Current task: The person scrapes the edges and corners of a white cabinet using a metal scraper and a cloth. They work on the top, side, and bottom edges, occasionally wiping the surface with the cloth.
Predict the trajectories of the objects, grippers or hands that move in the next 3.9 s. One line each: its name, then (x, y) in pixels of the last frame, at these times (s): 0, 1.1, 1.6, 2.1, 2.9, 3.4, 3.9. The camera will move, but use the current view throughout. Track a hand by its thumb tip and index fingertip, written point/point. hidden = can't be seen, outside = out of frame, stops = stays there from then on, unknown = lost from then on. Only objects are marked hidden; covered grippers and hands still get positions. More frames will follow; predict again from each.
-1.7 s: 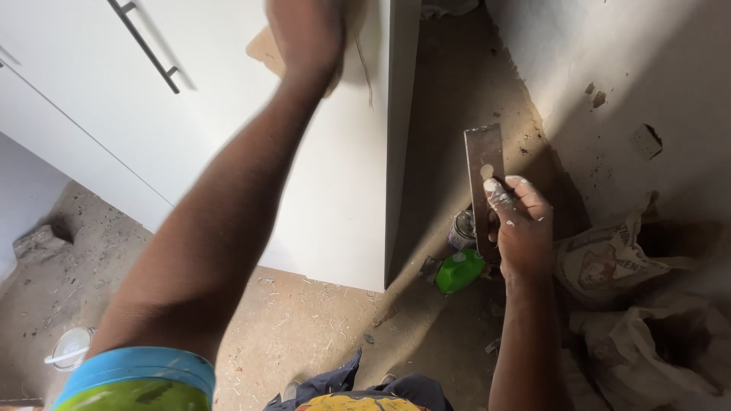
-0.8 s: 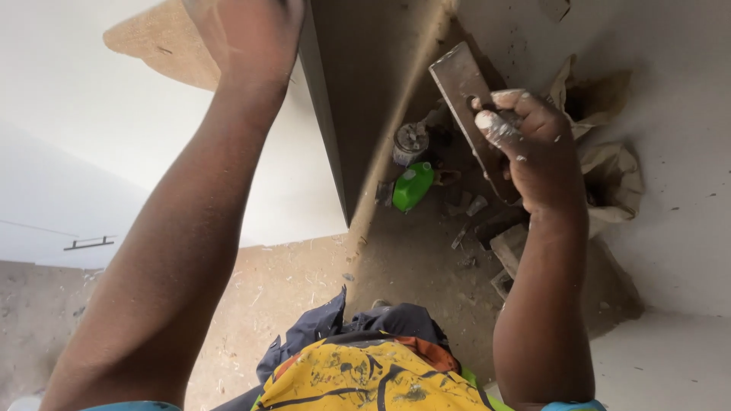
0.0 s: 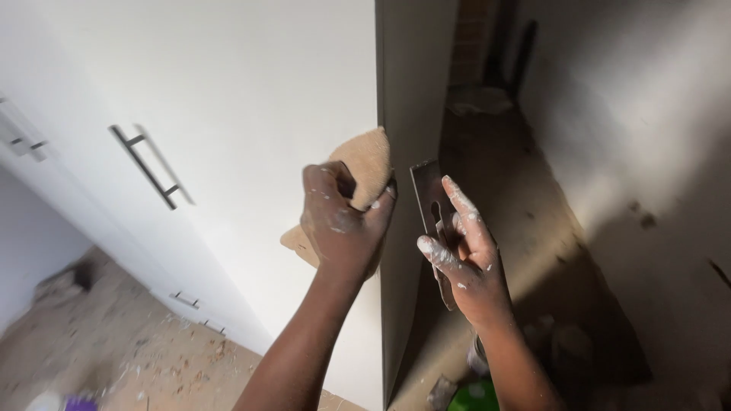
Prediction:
slotted metal scraper blade: (436, 226) (412, 154) (406, 186) (424, 85) (434, 90) (451, 18) (430, 148)
beige cloth: (356, 177) (329, 131) (287, 41) (299, 42) (278, 35) (279, 23) (307, 27)
left hand: (388, 184)/(343, 181) (354, 128)/(306, 103) outside outside outside outside outside
right hand: (423, 239)/(447, 184) (419, 181)/(408, 131) (409, 203)/(396, 159) (428, 87)/(404, 31) (436, 89)/(409, 35) outside (430, 147)/(405, 116)

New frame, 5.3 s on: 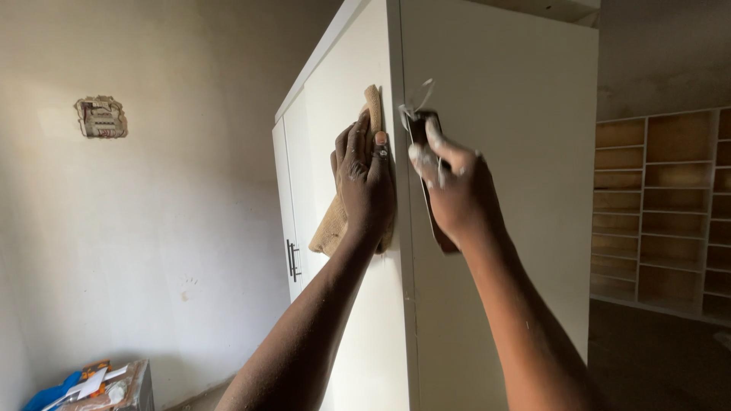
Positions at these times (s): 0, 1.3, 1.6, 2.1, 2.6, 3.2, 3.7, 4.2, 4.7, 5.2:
slotted metal scraper blade: (432, 169) (433, 63) (432, 68) (488, 143) (499, 171) (521, 177) (455, 156) (437, 77) (449, 68) (475, 102)
beige cloth: (339, 205) (365, 96) (369, 102) (372, 144) (374, 100) (371, 108) (363, 121) (361, 116) (377, 120) (376, 152)
left hand: (381, 129)/(365, 109) outside outside (412, 61)/(380, 3) outside (437, 19)/outside outside outside/(409, 3) outside (450, 46)/(445, 44)
right hand: (413, 146)/(426, 123) (416, 26)/(432, 8) (417, 22)/(435, 3) (470, 119)/(472, 95) (477, 163)/(480, 137) (501, 168)/(507, 130) (441, 136)/(451, 112) (415, 37)/(437, 18) (429, 30)/(453, 16) (457, 100)/(461, 67)

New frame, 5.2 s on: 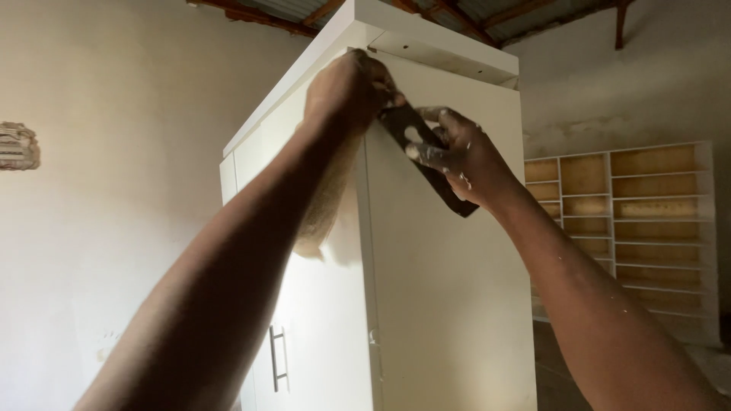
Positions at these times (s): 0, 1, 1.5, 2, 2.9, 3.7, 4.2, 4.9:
slotted metal scraper blade: (423, 148) (326, 92) (307, 57) (346, 52) (333, 43) (418, 61) (440, 76) (327, 42)
beige cloth: (328, 194) (234, 224) (242, 179) (311, 187) (311, 186) (370, 186) (393, 198) (277, 206)
left hand: (397, 97)/(392, 94) (312, 90)/(296, 103) (266, 1)/(271, 26) (323, 47)/(329, 67) (306, 33)/(307, 53) (408, 52)/(399, 73) (427, 73)/(417, 94) (302, 43)/(281, 74)
right hand: (407, 147)/(408, 116) (367, 109)/(374, 105) (322, 67)/(341, 29) (346, 72)/(376, 36) (321, 69)/(354, 29) (409, 88)/(427, 48) (435, 96)/(450, 64) (318, 74)/(350, 32)

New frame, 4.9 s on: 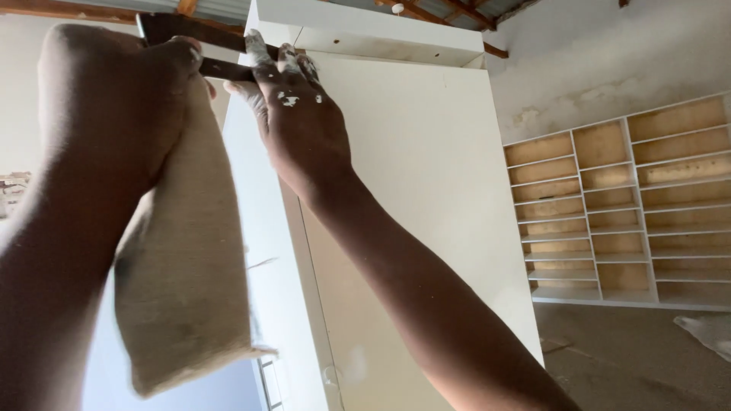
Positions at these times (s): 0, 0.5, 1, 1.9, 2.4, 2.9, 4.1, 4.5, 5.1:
slotted metal scraper blade: (224, 54) (352, 63) (455, 71) (439, 63) (445, 71) (450, 71) (432, 71) (405, 93) (435, 92)
beige cloth: (188, 245) (317, 206) (417, 185) (338, 179) (322, 189) (320, 186) (322, 185) (326, 185) (334, 184)
left hand: (187, 60)/(160, 99) (332, 63)/(314, 92) (444, 67)/(432, 86) (334, 58)/(332, 75) (328, 72)/(340, 58) (324, 73)/(339, 58) (325, 73)/(344, 56) (323, 76)/(341, 57) (321, 84)/(342, 60)
right hand: (233, 89)/(254, 39) (365, 97)/(366, 62) (452, 91)/(464, 61) (449, 99)/(454, 71) (453, 83)/(459, 58) (450, 92)/(465, 59) (443, 80)/(444, 51) (425, 95)/(425, 70) (446, 100)/(449, 75)

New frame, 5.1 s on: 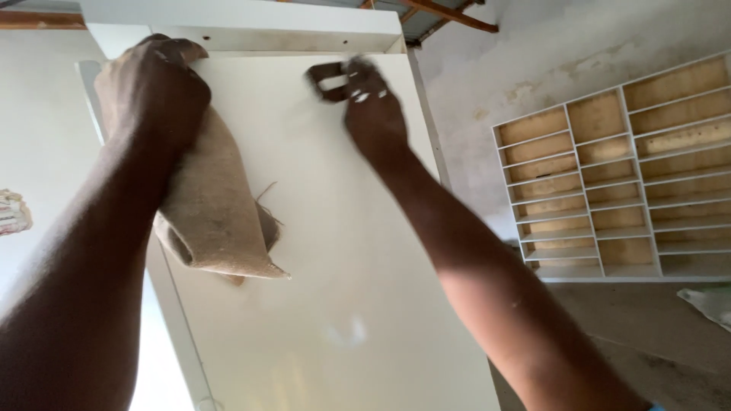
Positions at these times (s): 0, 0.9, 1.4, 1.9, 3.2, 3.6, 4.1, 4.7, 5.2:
slotted metal scraper blade: (340, 79) (402, 66) (442, 85) (413, 100) (362, 160) (411, 180) (359, 197) (319, 212) (347, 255)
beige cloth: (215, 194) (216, 191) (269, 238) (319, 295) (244, 138) (288, 268) (268, 321) (202, 271) outside
left hand: (168, 83)/(202, 53) (169, 91)/(201, 52) (283, 118)/(290, 89) (337, 187)/(336, 196) (236, 121)/(179, 56) (283, 218)/(305, 229) (284, 248)/(295, 249) (186, 204)/(181, 197) outside
right hand: (356, 87)/(350, 58) (405, 97)/(397, 67) (417, 87)/(428, 92) (396, 94)/(404, 99) (349, 167)/(356, 178) (407, 168)/(410, 196) (353, 176)/(386, 172) (335, 236)/(321, 222) (351, 275)/(343, 264)

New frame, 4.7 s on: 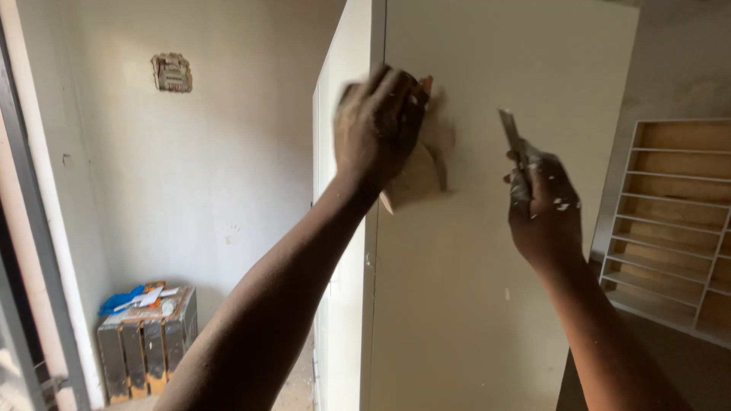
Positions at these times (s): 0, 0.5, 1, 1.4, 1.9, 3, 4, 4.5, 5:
slotted metal scraper blade: (516, 148) (524, 196) (470, 272) (481, 361) outside outside outside (386, 395) (389, 366)
beige cloth: (413, 166) outside (387, 272) outside (342, 401) (343, 380) (341, 379) (340, 345) (339, 335)
left hand: (424, 106)/(422, 99) (368, 408)/(390, 393) (354, 295)/(330, 257) outside outside/(350, 403) (360, 404)/(354, 383) (362, 357)/(354, 383) (361, 336)/(351, 345) (358, 334)/(350, 337)
right hand: (523, 175)/(514, 159) (521, 214)/(516, 202) (462, 278)/(466, 278) (475, 360)/(479, 368) outside outside (377, 389)/outside (379, 364)/(379, 391) (381, 335)/(385, 361)

